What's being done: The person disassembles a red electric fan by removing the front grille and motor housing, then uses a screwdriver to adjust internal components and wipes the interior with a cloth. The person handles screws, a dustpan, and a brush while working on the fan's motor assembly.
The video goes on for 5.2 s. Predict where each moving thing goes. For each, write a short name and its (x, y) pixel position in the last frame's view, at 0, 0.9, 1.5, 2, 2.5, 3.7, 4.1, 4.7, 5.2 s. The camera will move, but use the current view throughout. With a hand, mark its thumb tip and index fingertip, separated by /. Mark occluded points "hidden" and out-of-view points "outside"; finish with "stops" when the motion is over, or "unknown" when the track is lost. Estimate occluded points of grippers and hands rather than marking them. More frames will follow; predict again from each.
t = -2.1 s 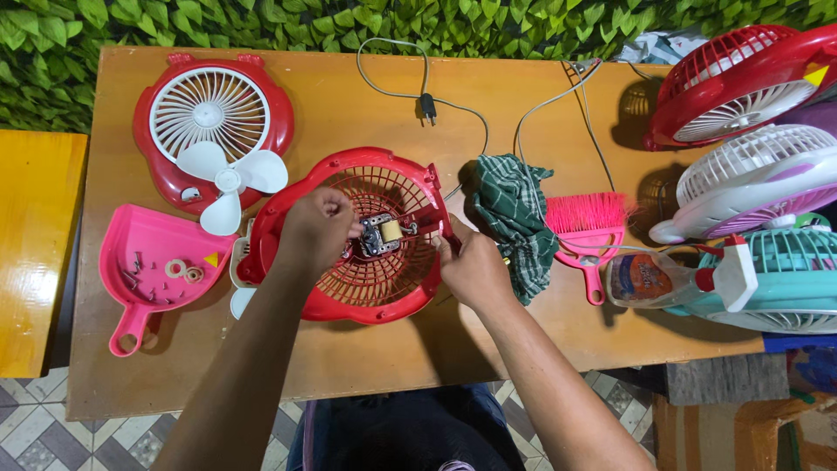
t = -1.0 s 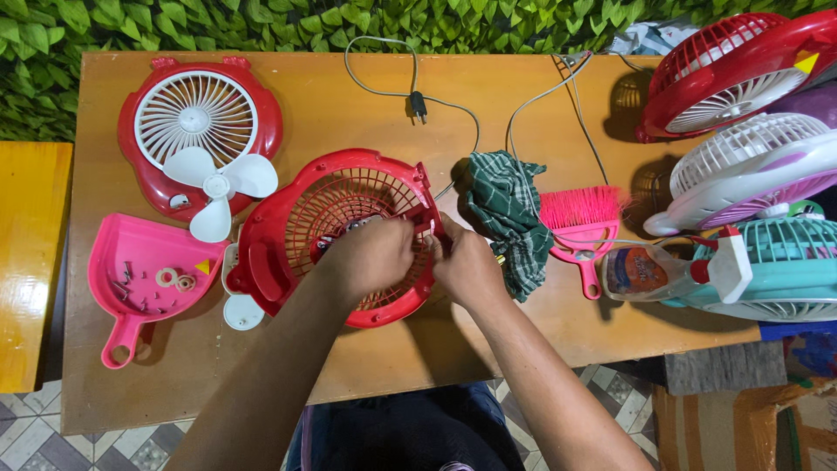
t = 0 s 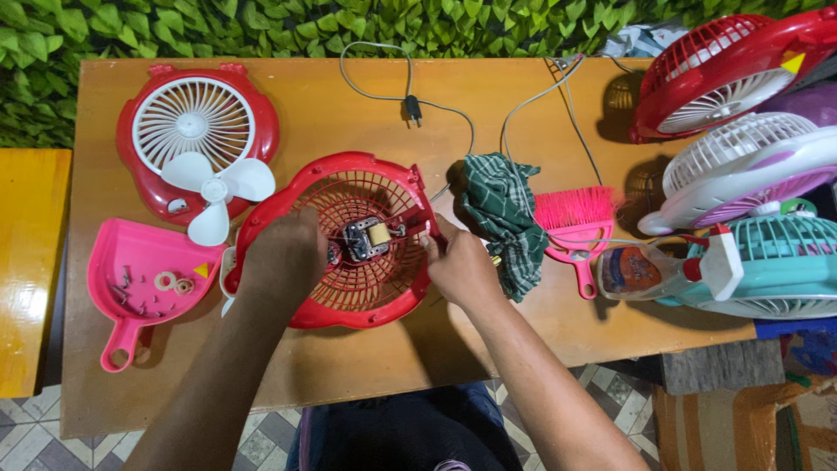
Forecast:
red fan housing with motor: (343, 241) (340, 246) (337, 244) (333, 251) (323, 254) (335, 254) stops
left hand: (321, 235)/(313, 233) (354, 193)/(348, 193) (311, 232)/(314, 221) (394, 206)/(391, 200) (277, 287)/(212, 258) (280, 295)/(258, 299) stops
right hand: (427, 242)/(423, 216) (419, 242)/(417, 220) (418, 243)/(414, 225) (379, 252)/(376, 237) (325, 228)/(325, 238) (349, 232)/(348, 228) (349, 265)/(344, 269) (330, 225)/(339, 228) (363, 262)/(365, 261)

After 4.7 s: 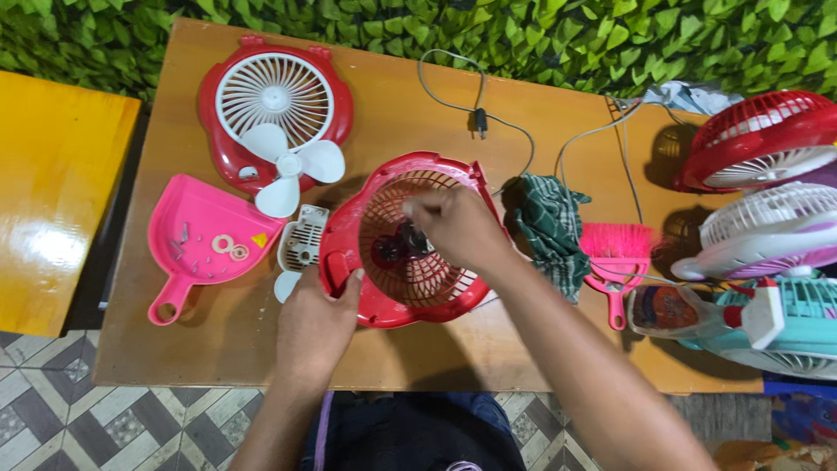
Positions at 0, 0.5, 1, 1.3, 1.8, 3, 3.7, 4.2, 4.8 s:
left hand: (358, 273)/(331, 276) (359, 274)/(332, 273) (359, 273)/(335, 270) (354, 275)/(330, 273) (355, 273)/(328, 273) (357, 273)/(335, 275) (355, 274)/(332, 271) (379, 273)/(334, 249) (404, 267)/(413, 267)
right hand: (411, 211)/(415, 216) (432, 252)/(432, 251) (437, 263)/(441, 261) (460, 250)/(464, 240) (465, 255)/(464, 246) (495, 220)/(493, 212) (457, 164)/(451, 166) (478, 304)/(477, 302) (432, 333)/(424, 322)

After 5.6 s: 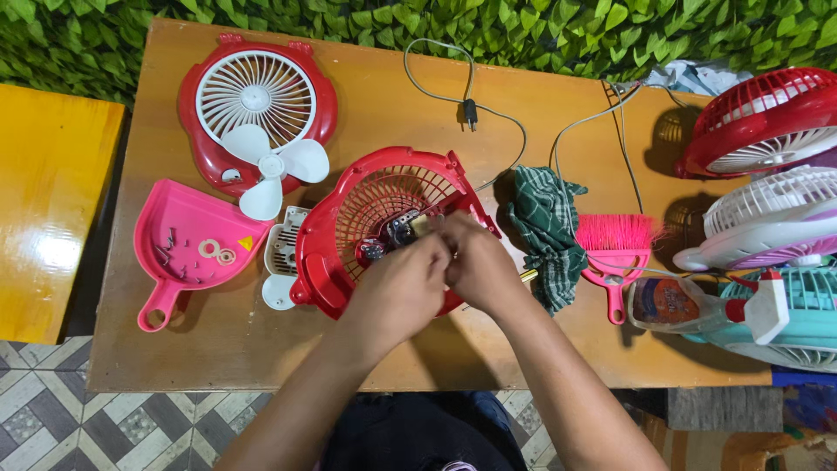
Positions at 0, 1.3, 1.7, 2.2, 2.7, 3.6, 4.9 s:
left hand: (438, 264)/(437, 263) (340, 269)/(320, 271) (345, 278)/(323, 281) (287, 339)/(304, 328) (346, 307)/(294, 274) (340, 277)/(275, 247) (341, 275)/(281, 247)
right hand: (444, 258)/(430, 226) (406, 196)/(402, 202) (477, 145)/(464, 154) (267, 369)/(236, 346) (409, 242)/(405, 223) (446, 238)/(440, 223) (414, 211)/(413, 207)

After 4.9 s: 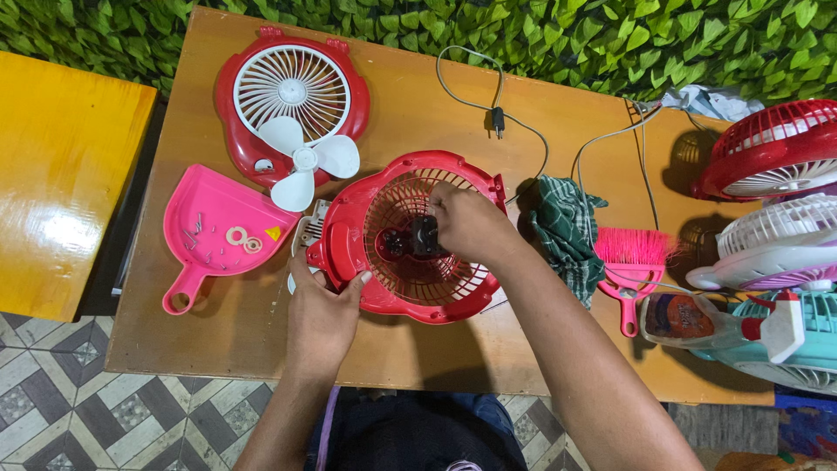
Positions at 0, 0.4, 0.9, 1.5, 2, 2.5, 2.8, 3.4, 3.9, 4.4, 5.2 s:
red fan housing with motor: (415, 238) (415, 238) (419, 232) (414, 233) (419, 233) (419, 236) (419, 236) (419, 236) (416, 244) (423, 252) (429, 253)
green checked cloth: (568, 235) (568, 235) (568, 235) (568, 235) (568, 235) (568, 235) (616, 227) (647, 242) (549, 275) (471, 281) (408, 291)
left hand: (367, 271)/(308, 240) (367, 275)/(310, 248) (421, 257)/(420, 219) (427, 252)/(423, 229) (429, 253)/(424, 216) (392, 260)/(394, 249) (263, 314)/(256, 285) (355, 296)/(356, 302) (373, 294)/(378, 286) (370, 295)/(378, 290) (373, 297)/(383, 295)
right hand: (439, 212)/(438, 208) (422, 207)/(422, 208) (433, 205)/(427, 206) (479, 147)/(476, 147) (730, 31)/outside (560, 200)/(587, 172) (540, 269)/(572, 235) (624, 240)/(635, 243) (452, 296)/(471, 280) (424, 303)/(438, 266) (400, 300)/(405, 269)

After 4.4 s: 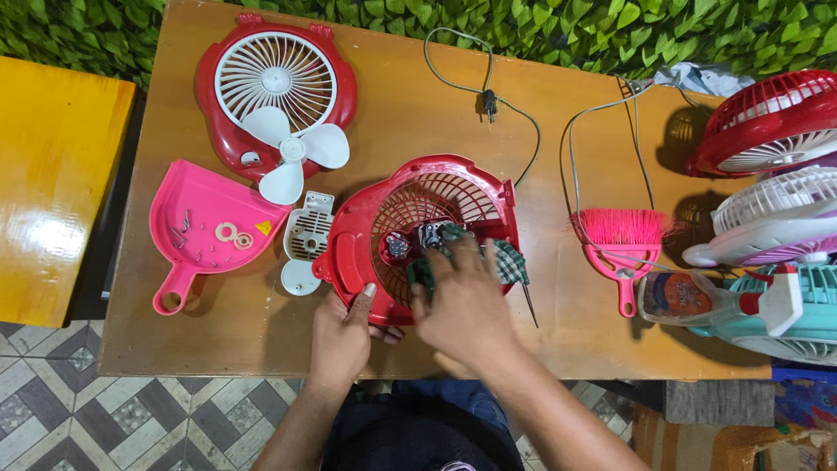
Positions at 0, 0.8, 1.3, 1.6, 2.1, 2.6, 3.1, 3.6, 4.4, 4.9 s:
green checked cloth: (471, 259) (407, 271) (413, 189) (440, 193) (515, 208) (455, 232) (370, 315) (358, 270) (344, 241) (399, 200)
left hand: (370, 286)/(377, 280) (372, 287)/(382, 285) (371, 288)/(381, 288) (368, 289)/(376, 287) (369, 288)/(382, 286) (376, 289)/(388, 286) (363, 305)/(367, 274) stops
right hand: (424, 291)/(438, 253) (400, 289)/(403, 258) (413, 235)/(384, 216) (437, 228)/(432, 220) (476, 232)/(480, 220) (486, 229)/(487, 207) (396, 337)/(387, 300) (373, 288)/(378, 251) (365, 260)/(350, 231) (407, 227)/(401, 193)

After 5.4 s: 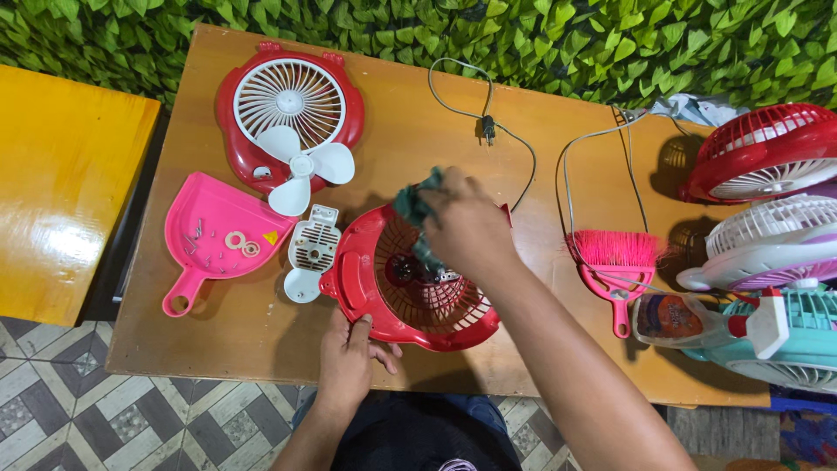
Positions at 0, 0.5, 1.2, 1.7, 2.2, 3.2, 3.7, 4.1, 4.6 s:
red fan housing with motor: (421, 268) (425, 264) (427, 263) (429, 265) (434, 264) (436, 275) (446, 275) (455, 276) (448, 261)
green checked cloth: (421, 209) (463, 201) (495, 244) (508, 290) (481, 323) (492, 252) (406, 292) (454, 343) (377, 249)
left hand: (368, 313)/(377, 299) (372, 312)/(380, 298) (383, 294)/(391, 287) (386, 303)/(389, 294) (391, 306)/(397, 300) (398, 313)/(404, 306) (399, 316)/(409, 311) (402, 315)/(410, 311) (351, 305)/(392, 303)
right hand: (438, 220)/(429, 193) (476, 230)/(482, 215) (501, 258)/(511, 246) (510, 312)/(520, 295) (484, 347)/(492, 330) (498, 271)/(505, 266) (410, 301)/(404, 285) (466, 336)/(461, 312) (366, 296)/(370, 255)

